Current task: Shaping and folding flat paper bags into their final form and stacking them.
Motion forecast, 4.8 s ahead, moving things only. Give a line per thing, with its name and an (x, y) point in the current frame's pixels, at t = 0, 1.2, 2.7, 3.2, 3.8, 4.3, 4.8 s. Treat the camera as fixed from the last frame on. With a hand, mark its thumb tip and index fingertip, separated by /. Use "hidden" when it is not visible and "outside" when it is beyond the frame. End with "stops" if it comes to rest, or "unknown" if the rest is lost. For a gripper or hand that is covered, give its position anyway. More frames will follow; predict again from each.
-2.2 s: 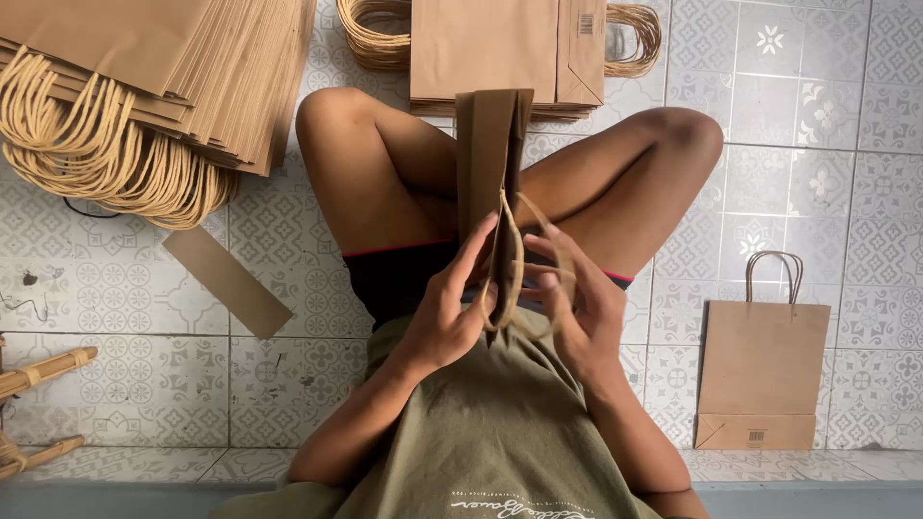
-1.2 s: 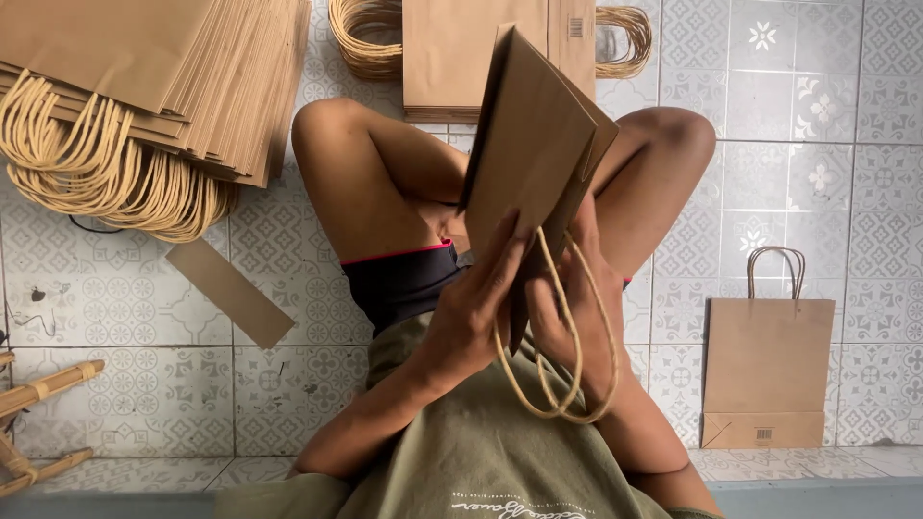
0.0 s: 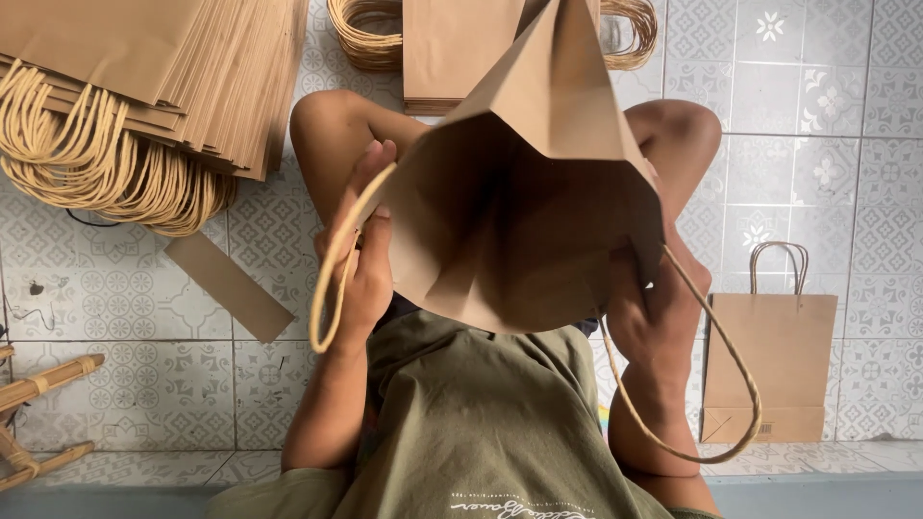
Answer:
brown paper bag with handles: (522, 180) (479, 164) (517, 9) (496, 12) (498, 10) (500, 12) (498, 19)
left hand: (380, 206)/(380, 146) (377, 228)/(403, 203) (321, 38)/outside outside outside (328, 3)/outside (370, 1)/outside
right hand: (628, 245)/(607, 228) (595, 211)/(579, 158) (656, 45)/(631, 17) (585, 36)/(597, 23) (578, 38)/(605, 9) stops

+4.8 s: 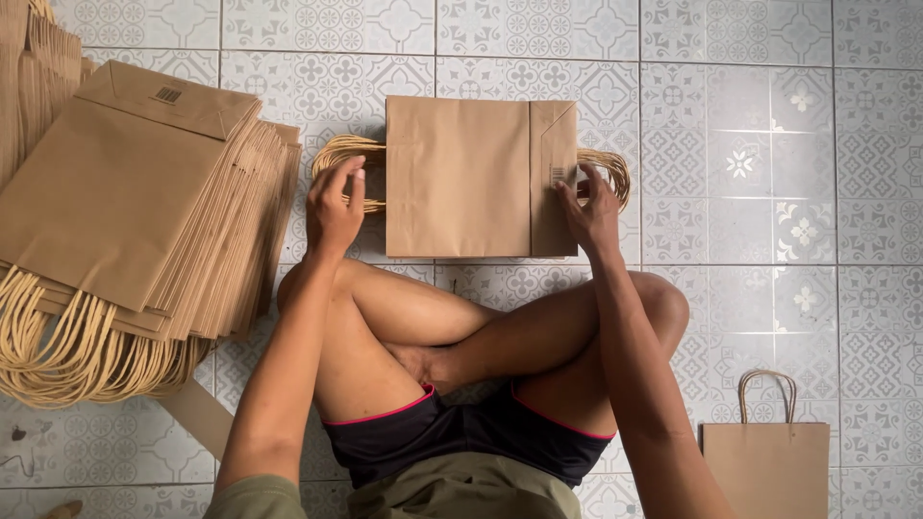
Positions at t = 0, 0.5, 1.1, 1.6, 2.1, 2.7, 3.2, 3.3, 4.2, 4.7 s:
brown paper bag with handles: (123, 183) (123, 183) (123, 183) (123, 183) (123, 183) (123, 183) (127, 191) (132, 191) (454, 236) (471, 302)
left hand: (359, 170)/(365, 159) (413, 187)/(393, 151) (460, 169)/(442, 130) (456, 164)/(443, 129) (431, 171)/(417, 134) outside (35, 357)/outside (38, 357)/(3, 364) (268, 314)/(256, 260) (343, 369)/(286, 318)
right hand: (558, 181)/(583, 163) (546, 187)/(579, 160) (511, 172)/(541, 136) (504, 181)/(531, 144) (478, 187)/(504, 149) (262, 71)/(262, 51) (219, 119)/(234, 94) (224, 124)/(237, 91) (530, 274)/(543, 242) (536, 391)/(559, 357)

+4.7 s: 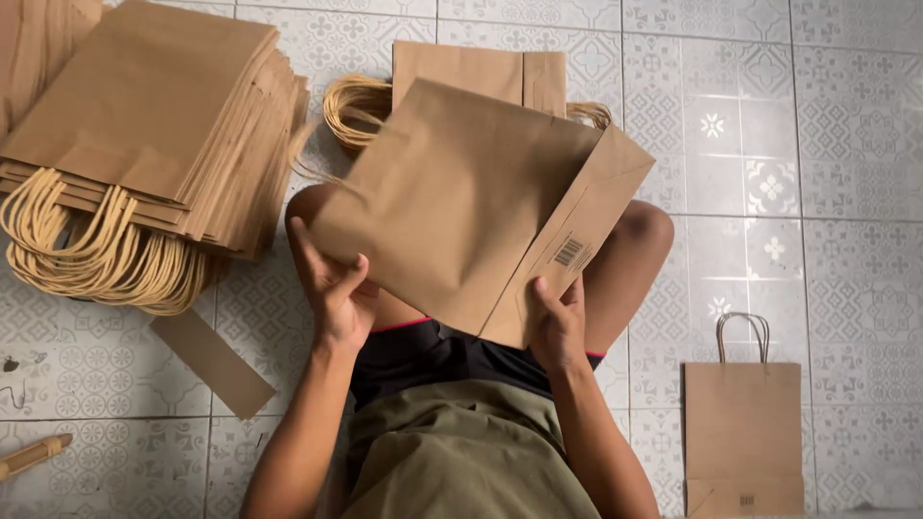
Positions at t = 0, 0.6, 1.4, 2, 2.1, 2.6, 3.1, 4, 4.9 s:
brown paper bag with handles: (476, 209) (515, 202) (471, 270) (472, 314) (473, 309) (491, 328) (490, 311) (461, 313) (459, 310)
left hand: (360, 257)/(306, 214) (477, 364)/(474, 320) (382, 355)/(363, 298) (371, 392)/(318, 293) (372, 389)/(319, 291) (377, 394)/(344, 297) (383, 388)/(355, 293) (467, 383)/(456, 327) (466, 383)/(470, 341)
right hand: (537, 283)/(557, 256) (513, 339)/(535, 311) (618, 375)/(610, 362) (654, 394)/(630, 416) (662, 393)/(644, 421) (671, 377)/(651, 408) (635, 369)/(638, 367) (560, 377)/(573, 401) (598, 355)/(586, 382)

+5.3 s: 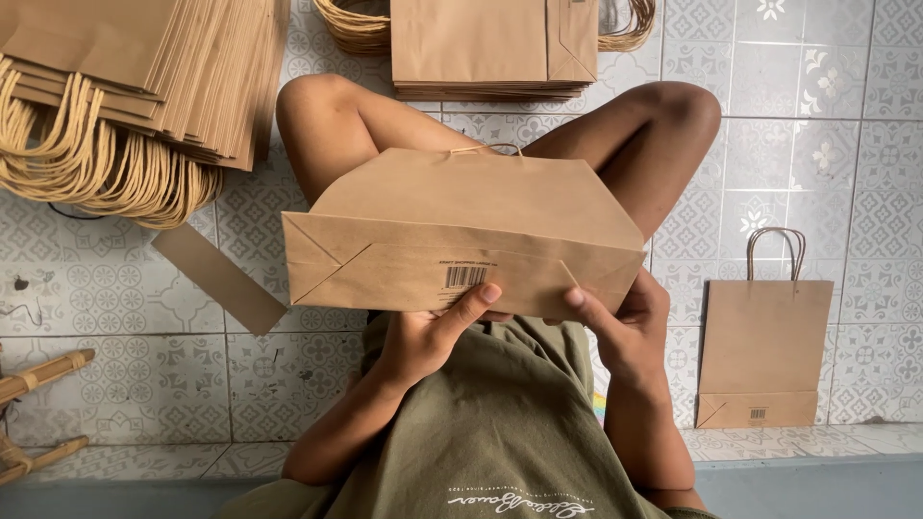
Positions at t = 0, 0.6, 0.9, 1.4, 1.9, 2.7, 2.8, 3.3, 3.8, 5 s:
brown paper bag with handles: (464, 228) (510, 231) (512, 238) (569, 187) (566, 163) (453, 149) (432, 158) (447, 187) (494, 200) (545, 221)
left hand: (478, 301)/(486, 266) (365, 259)/(408, 249) (376, 271)/(410, 272) (401, 308)/(402, 321) (421, 287)/(406, 258) (383, 264)/(398, 261) (363, 251)/(374, 253) (346, 223)/(358, 209) (370, 246)/(350, 256) (455, 227)/(375, 139)
right hand: (569, 293)/(583, 278) (636, 278)/(633, 271) (696, 269)/(635, 259) (633, 258)/(641, 232) (627, 255)/(642, 231) (510, 284)/(552, 201) (546, 260)/(607, 181) (612, 248)/(614, 204) (592, 262)/(605, 237) (599, 288)/(598, 268)

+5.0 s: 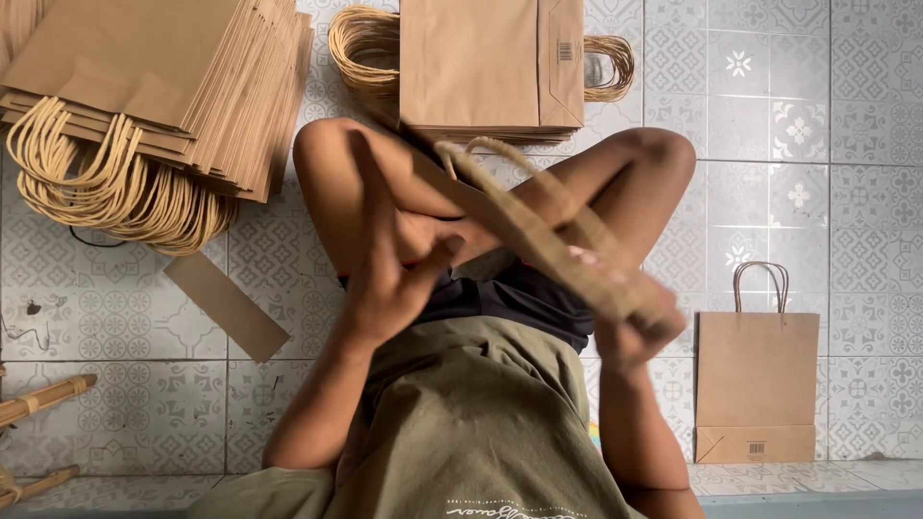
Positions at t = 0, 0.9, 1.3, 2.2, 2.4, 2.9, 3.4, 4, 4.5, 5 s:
brown paper bag with handles: (541, 238) (534, 240) (512, 203) (518, 184) (517, 183) (473, 169) (428, 204) (510, 25) (497, 42) (494, 53)
left hand: (459, 240)/(388, 159) (512, 279)/(516, 210) (516, 272)/(496, 173) (402, 209)/(405, 128) (403, 208)/(420, 141) (406, 260)/(418, 224) (364, 185)/(371, 164) (329, 30)/(321, 12) (338, 35)/(337, 15) (336, 43)/(332, 20)
right hand: (593, 300)/(591, 281) (544, 258)/(555, 216) (543, 261)/(536, 218) (619, 225)/(616, 172) (616, 233)/(607, 197) (486, 263)/(492, 189) (541, 164)/(537, 159) (599, 20)/(611, 7) (571, 52)/(596, 34) (561, 64)/(588, 42)

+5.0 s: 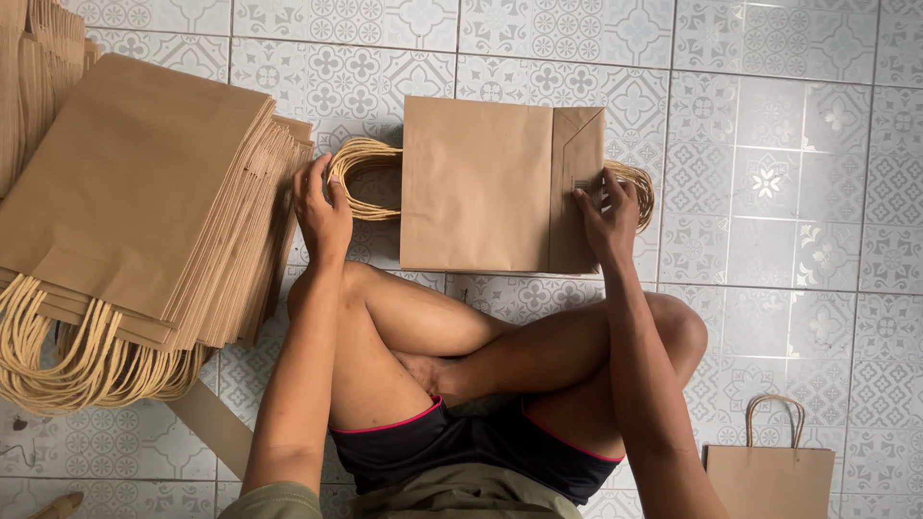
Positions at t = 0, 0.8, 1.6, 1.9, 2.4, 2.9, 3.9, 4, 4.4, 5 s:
brown paper bag with handles: (502, 186) (491, 236) (476, 192) (473, 194) (470, 194) (472, 179) stops
left hand: (335, 178)/(331, 157) (381, 224)/(382, 213) (481, 274)/(493, 254) (500, 271)/(514, 247) (529, 263)/(549, 230) (536, 255)/(539, 236) (529, 250)/(543, 233) (528, 249)/(543, 233) (531, 250)/(545, 235) (532, 251)/(550, 236)
right hand: (574, 192)/(604, 168) (577, 244)/(588, 230) (567, 255)/(574, 245) (563, 253)/(568, 247) (558, 248)/(568, 231) (574, 241)/(581, 237) (578, 231)/(578, 234) (576, 233)/(580, 235) (578, 230)/(578, 231) (583, 228)/(574, 239)

